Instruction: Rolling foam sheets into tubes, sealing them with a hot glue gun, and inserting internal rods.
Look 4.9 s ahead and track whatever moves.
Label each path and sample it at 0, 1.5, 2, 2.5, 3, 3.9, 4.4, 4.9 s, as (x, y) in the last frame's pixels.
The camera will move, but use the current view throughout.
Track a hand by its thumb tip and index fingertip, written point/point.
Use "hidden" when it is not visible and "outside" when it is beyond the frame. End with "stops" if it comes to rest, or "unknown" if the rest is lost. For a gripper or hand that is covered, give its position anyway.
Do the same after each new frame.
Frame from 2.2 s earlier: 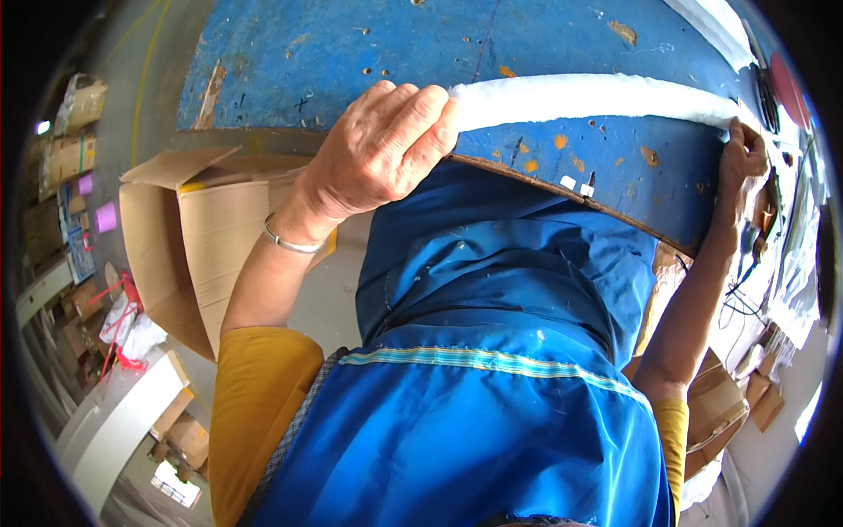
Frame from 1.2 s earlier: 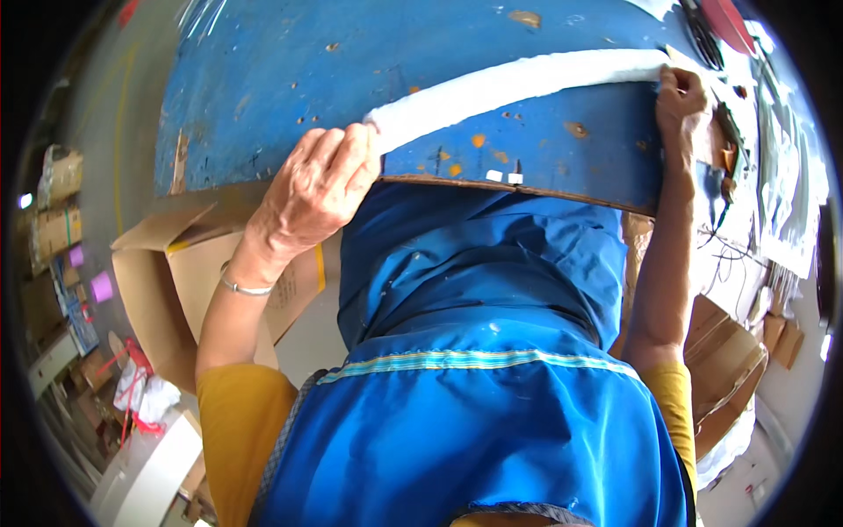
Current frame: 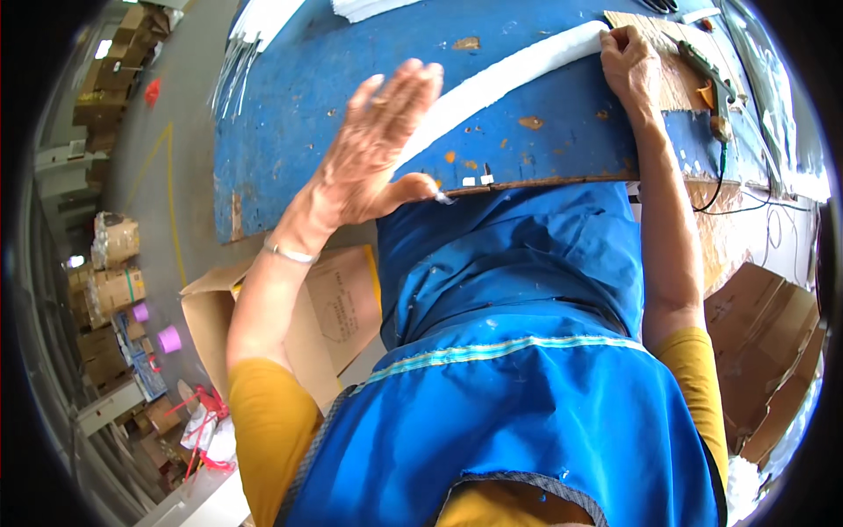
white rolled foam tube: (498, 80) (474, 92) (491, 86) (469, 98) (488, 84) (469, 96) (481, 87) (496, 85)
left hand: (431, 189)/(426, 90) (441, 76)/(420, 24) (431, 183)/(393, 118) (419, 172)/(397, 118) (411, 168)/(386, 114) (380, 198)/(328, 149) (386, 202)/(357, 165) (394, 148)/(387, 138)
right hand: (604, 31)/(612, 34) (600, 32)/(599, 40) (596, 27)/(612, 16) (473, 152)/(482, 76) (515, 104)/(537, 48) (535, 60)/(551, 12) (410, 210)/(399, 135) (575, 76)/(589, 44)

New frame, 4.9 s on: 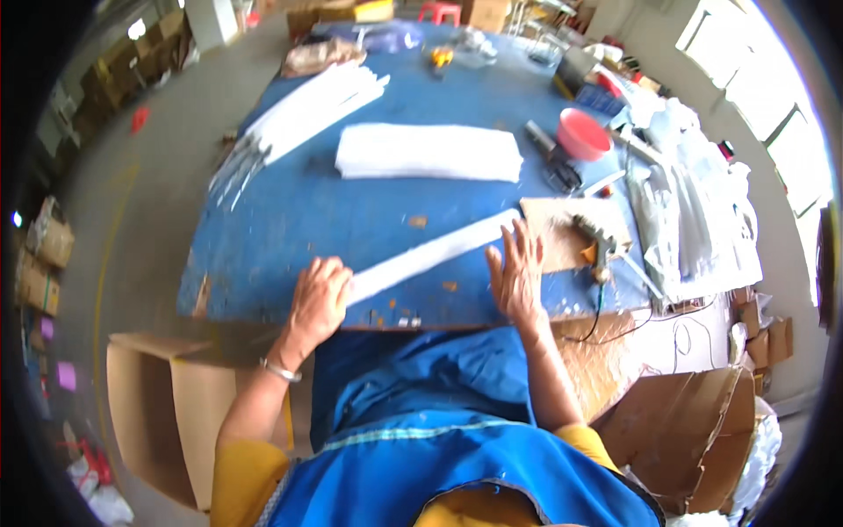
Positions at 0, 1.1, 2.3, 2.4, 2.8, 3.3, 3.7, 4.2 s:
white rolled foam tube: (432, 253) (415, 267) (419, 290) (406, 302) (418, 310) (396, 411) (402, 420) (411, 405)
left hand: (353, 287)/(349, 279) (385, 348)/(392, 344) (339, 400)/(335, 374) (331, 380)/(326, 341) (443, 343)/(444, 323) (405, 456)/(401, 406) (413, 462)/(403, 413) (417, 429)/(427, 390)
right hand: (489, 252)/(503, 227) (401, 324)/(400, 324) (399, 322)/(395, 317) (380, 342)/(379, 334) (369, 402)/(375, 381) (440, 402)/(439, 393) (453, 454)/(460, 431) (436, 430)/(446, 422)

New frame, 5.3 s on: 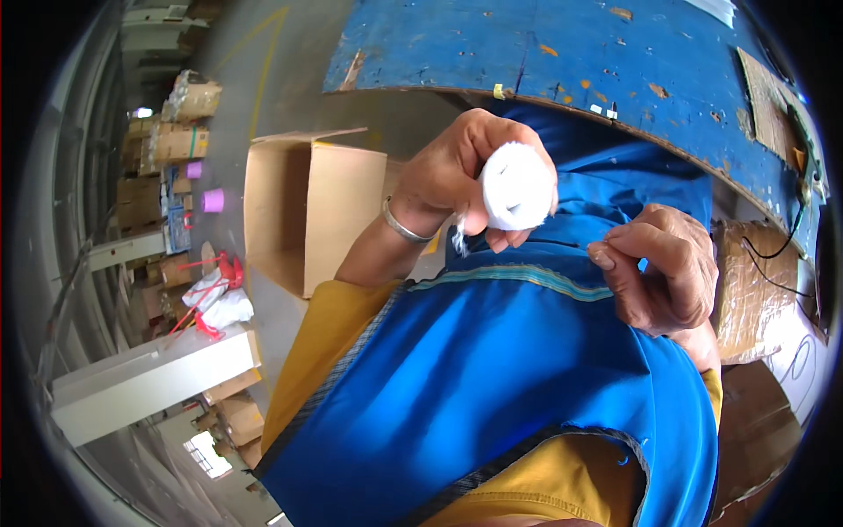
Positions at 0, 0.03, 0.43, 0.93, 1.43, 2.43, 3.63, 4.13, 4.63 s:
white rolled foam tube: (516, 187) (517, 185) (531, 182) (564, 158) (551, 167) (461, 138) (532, 183) stops
dark green hot glue gun: hidden hidden hidden hidden hidden hidden (669, 231) (673, 233) (677, 254)
left hand: (457, 240)/(554, 191) (455, 234)/(551, 193) (494, 203)/(554, 202) (569, 179)/(582, 175) (554, 116)/(575, 151) (487, 80)/(505, 79) (518, 225)/(553, 137) (523, 226)/(556, 138) (522, 217)/(552, 137)
right hand: (590, 243)/(619, 239) (591, 243)/(618, 238) (588, 235)/(612, 227) (606, 207)/(627, 188) (662, 172)/(675, 156) (806, 170)/(811, 180) (664, 310)/(666, 236) (665, 308)/(670, 226) (640, 338)/(671, 220)

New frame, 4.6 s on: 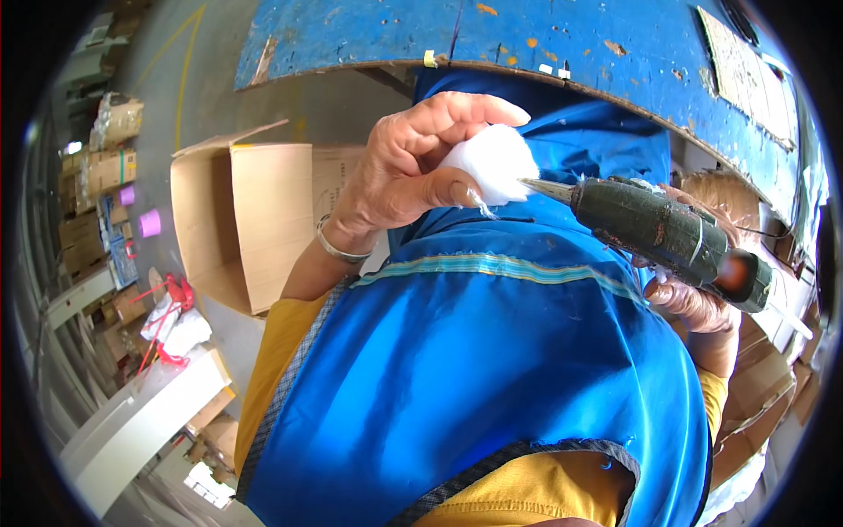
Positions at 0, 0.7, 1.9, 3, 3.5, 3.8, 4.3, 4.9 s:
white rolled foam tube: (490, 165) (502, 173) (497, 168) (485, 147) (472, 109) (488, 85) (529, 69) (560, 82)
dark green hot glue gun: (659, 231) (652, 236) (655, 230) (662, 207) (770, 92) (766, 115) stops
left hand: (479, 210)/(506, 107) (494, 221)/(524, 126) (492, 201)/(512, 120) (486, 159)/(506, 105) (503, 62)/(524, 65) (514, 51)/(528, 63) (541, 38)/(559, 58) (553, 60)/(565, 50)
right hand: (622, 318)/(644, 189) (614, 325)/(644, 232) (631, 294)/(643, 213) (640, 304)/(643, 193) (780, 108)/(759, 102) (776, 114)/(784, 139) unknown

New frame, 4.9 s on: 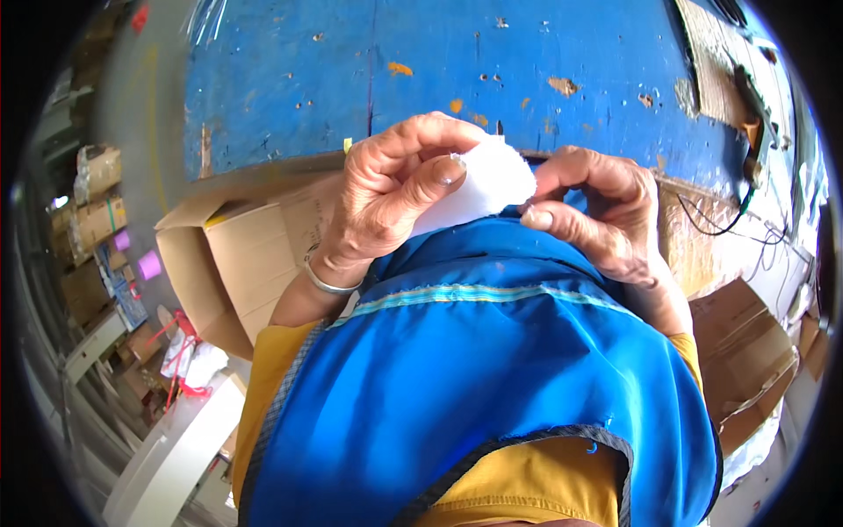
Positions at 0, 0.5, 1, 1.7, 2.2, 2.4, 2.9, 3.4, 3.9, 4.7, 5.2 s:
white rolled foam tube: (477, 187) (496, 239) (503, 234) (497, 217) (502, 213) (494, 217) (369, 266) (364, 262) (482, 219) (434, 278) (425, 275)
left hand: (463, 169)/(482, 141) (498, 228)/(509, 196) (502, 256)/(507, 209) (489, 210)/(488, 190) (493, 214)/(506, 204) (488, 209)/(492, 197) (499, 228)/(514, 228) (502, 218)/(496, 184) (482, 225)/(494, 215) (465, 244)/(489, 227) (450, 240)/(477, 188)
right hand: (525, 228)/(532, 195) (523, 260)/(535, 230) (521, 260)/(535, 227) (522, 234)/(524, 204) (524, 214)/(525, 200) (521, 213)/(516, 187) (530, 211)/(532, 211) (527, 215)/(531, 216) (508, 212)/(508, 197) (496, 251)/(484, 229) (509, 243)/(495, 210)

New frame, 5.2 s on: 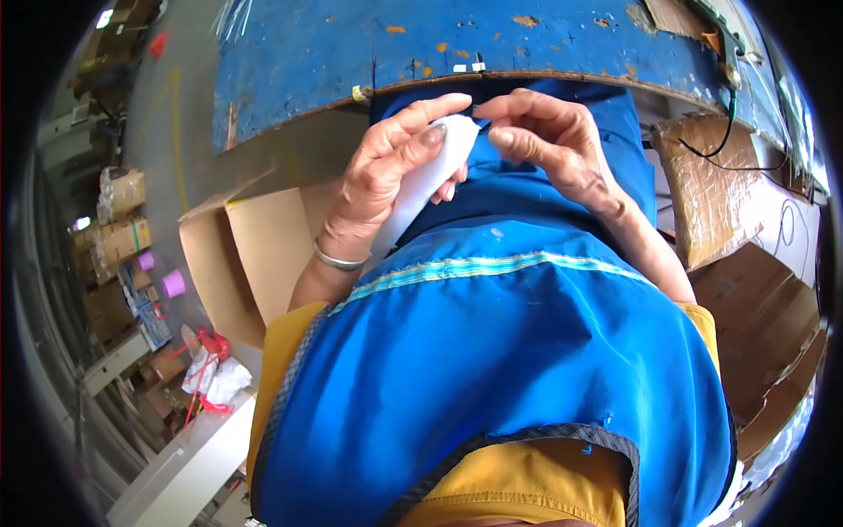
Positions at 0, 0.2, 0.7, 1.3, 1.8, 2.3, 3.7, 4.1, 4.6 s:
white rolled foam tube: (424, 178) (432, 183) (426, 184) (443, 187) (442, 185) (443, 183) (434, 191) (437, 199) (446, 183)
left hand: (440, 126)/(465, 103) (444, 127)/(481, 104) (433, 129)/(476, 101) (467, 115)/(494, 102) (478, 134)/(487, 133) (479, 134)/(488, 136) (455, 169)/(458, 173) (472, 137)/(478, 146) (474, 131)/(481, 148)
right hand: (498, 136)/(483, 116) (494, 148)/(477, 129) (505, 119)/(493, 123) (505, 113)/(497, 117) (515, 98)/(503, 94) (534, 80)/(509, 90) (510, 97)/(500, 91) (500, 106)/(502, 100) (523, 74)/(503, 82)

